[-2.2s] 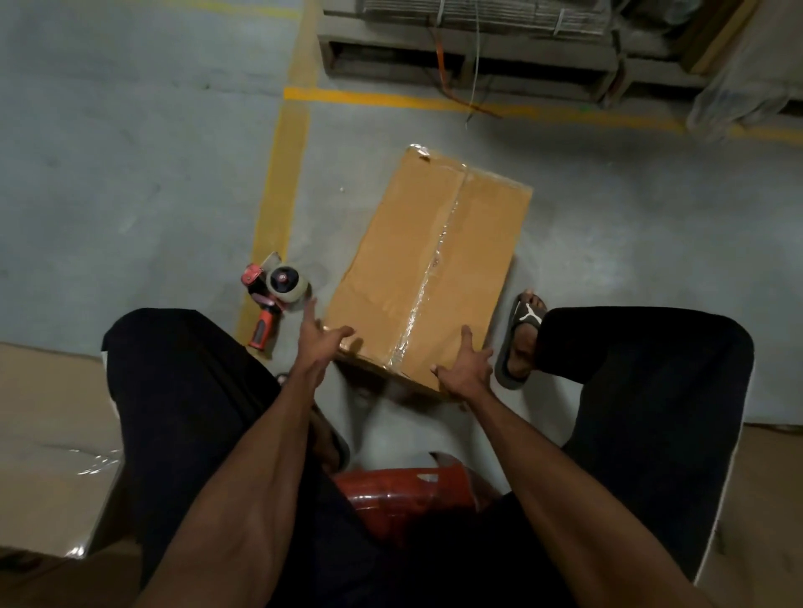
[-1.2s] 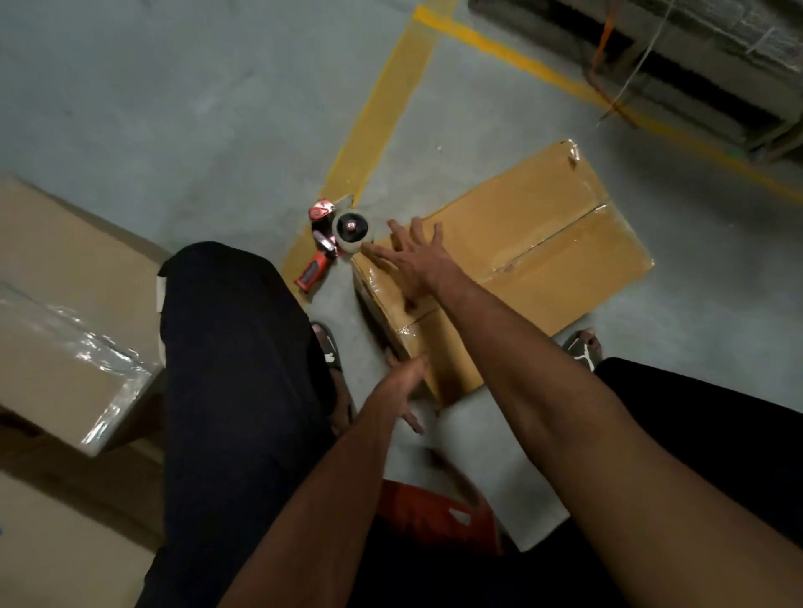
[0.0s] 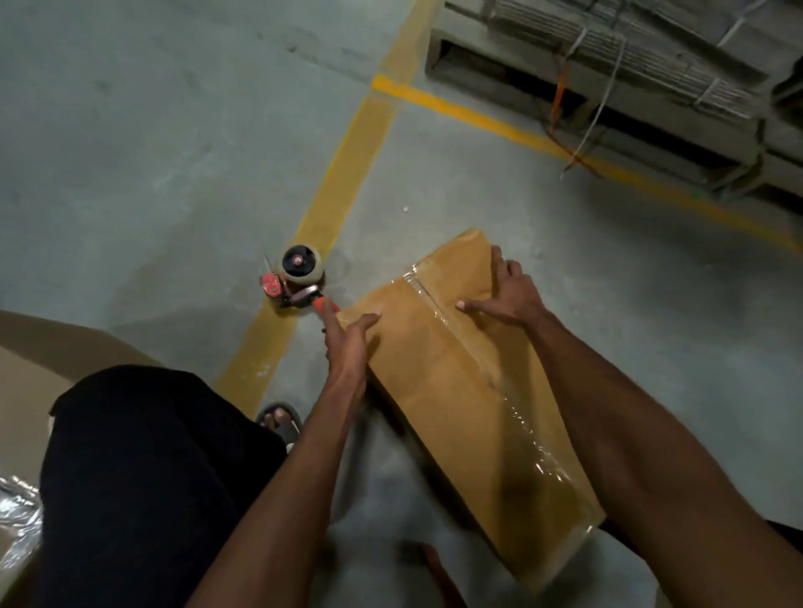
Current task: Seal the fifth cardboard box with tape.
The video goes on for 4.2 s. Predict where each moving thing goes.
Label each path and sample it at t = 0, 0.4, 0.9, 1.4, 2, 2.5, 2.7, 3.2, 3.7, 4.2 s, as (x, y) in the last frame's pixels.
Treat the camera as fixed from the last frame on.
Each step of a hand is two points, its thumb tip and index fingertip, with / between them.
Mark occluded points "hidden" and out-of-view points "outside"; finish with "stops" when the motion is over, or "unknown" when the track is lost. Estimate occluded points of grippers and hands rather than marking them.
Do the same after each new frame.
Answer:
brown cardboard box: (477, 395) (485, 393) (452, 390) (438, 418) (438, 411) stops
red tape dispenser: (295, 282) (295, 282) (295, 282) (295, 282) (295, 282) (298, 278) (294, 288) (295, 296) (325, 315) (365, 417)
left hand: (383, 311)/(332, 292) (440, 401)/(384, 351) (420, 336)/(390, 282) (394, 393)/(382, 334) (345, 291)/(349, 292) (338, 298)/(336, 295) (307, 318)/(306, 326) (307, 308)/(296, 309) (338, 349)/(333, 358) (408, 446)/(364, 459)
right hand: (456, 302)/(499, 248) (492, 335)/(520, 293) (487, 371)/(530, 328) (476, 410)/(518, 366) (369, 287)/(397, 243) (369, 287)/(397, 240) (369, 287)/(395, 241) (368, 290)/(395, 241) (407, 360)/(415, 346) (502, 416)/(454, 380)

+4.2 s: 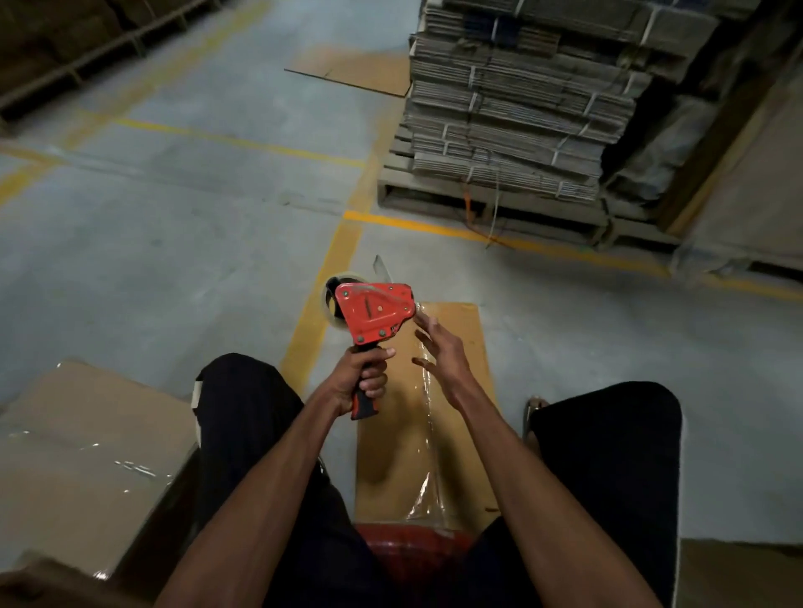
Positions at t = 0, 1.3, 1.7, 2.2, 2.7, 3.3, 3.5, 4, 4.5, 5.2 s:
red tape dispenser: (369, 320) (386, 326) (406, 334) (421, 313) (412, 279) (419, 285) (418, 286) (418, 290) (418, 289) (369, 287)
left hand: (394, 356)/(372, 363) (405, 368)/(380, 365) (416, 382)/(391, 377) (397, 346)/(400, 344) (388, 292)/(379, 296) (394, 297)/(386, 296) (393, 298)/(385, 297) (390, 302)/(384, 295) (390, 302)/(383, 297) (341, 296)/(334, 291)
right hand: (431, 314)/(409, 312) (431, 340)/(427, 353) (439, 367)/(433, 360) (450, 334)/(460, 314) (485, 292)/(495, 278) (486, 302)/(497, 297) (485, 306)/(496, 302) (480, 299)/(480, 304) (450, 316)/(448, 308) (398, 316)/(404, 299)

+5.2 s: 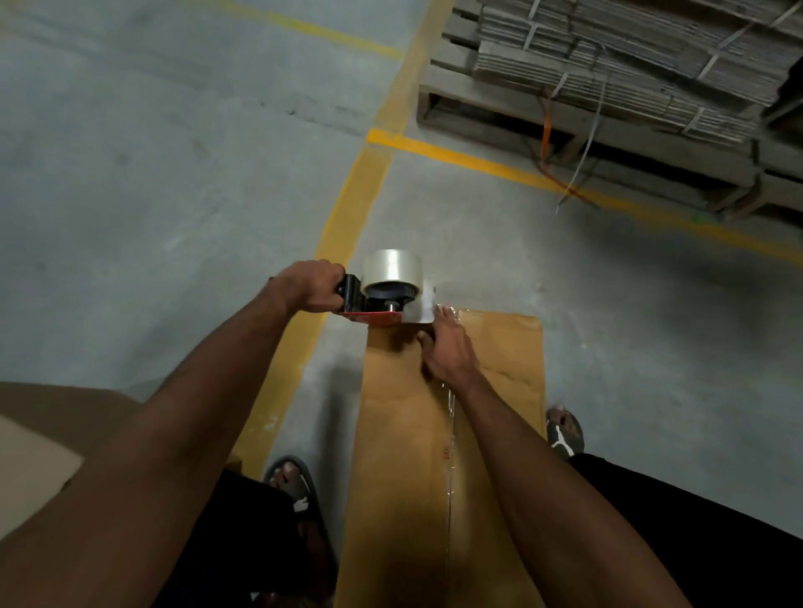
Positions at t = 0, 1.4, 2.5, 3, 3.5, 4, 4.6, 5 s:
red tape dispenser: (383, 292) (337, 296) (291, 307) (310, 345) (300, 345) stops
left hand: (339, 300)/(331, 289) (300, 297)/(295, 285) (274, 320)/(257, 312) (301, 371)/(284, 356) (376, 318)/(379, 304) (403, 288)/(384, 303) (397, 292)/(385, 309) (432, 288)/(418, 296)
right hand: (423, 333)/(435, 304) (325, 278)/(371, 301) (358, 319)/(373, 315) (367, 344)/(369, 310) (399, 329)/(406, 302) (425, 294)/(431, 310) (525, 296)/(506, 314) (479, 306)/(473, 301)

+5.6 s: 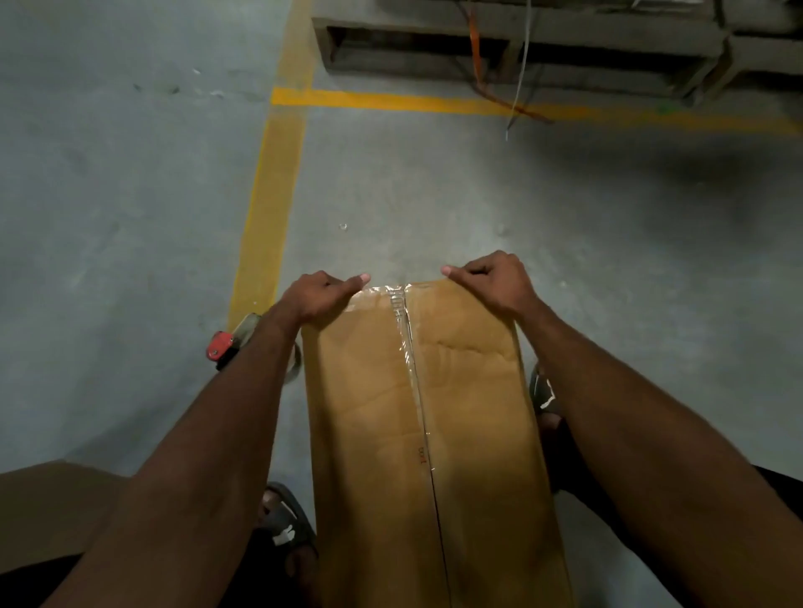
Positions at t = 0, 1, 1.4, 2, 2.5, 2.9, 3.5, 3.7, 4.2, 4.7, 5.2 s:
brown cardboard box: (424, 439) (429, 470) (421, 461) (26, 229) outside outside (18, 370) (11, 376) (33, 386) (16, 388) (6, 393)
left hand: (367, 278)/(343, 311) (357, 418)/(327, 377) (365, 523)/(291, 442) outside outside outside outside outside (25, 460)/outside (15, 434)/outside (243, 420)/(223, 397)
right hand: (445, 266)/(453, 278) (479, 415)/(505, 369) (458, 530)/(514, 426) unknown

